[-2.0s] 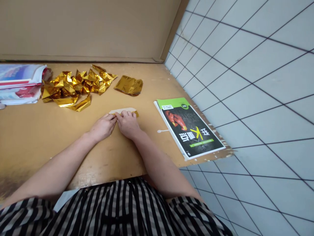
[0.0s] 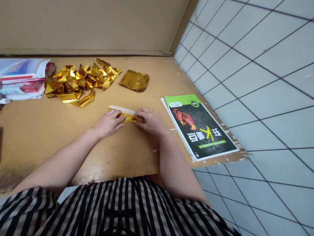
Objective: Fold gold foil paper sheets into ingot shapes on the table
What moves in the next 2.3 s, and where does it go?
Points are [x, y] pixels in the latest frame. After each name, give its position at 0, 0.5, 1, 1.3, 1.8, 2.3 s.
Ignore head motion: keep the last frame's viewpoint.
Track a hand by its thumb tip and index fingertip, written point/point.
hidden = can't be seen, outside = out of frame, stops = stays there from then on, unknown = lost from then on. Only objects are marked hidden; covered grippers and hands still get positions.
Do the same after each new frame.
right hand: [136, 122]/[131, 119] [132, 115]/[129, 117] [130, 113]/[130, 113] [128, 113]/[130, 112] [133, 112]/[135, 112] [128, 112]/[129, 114]

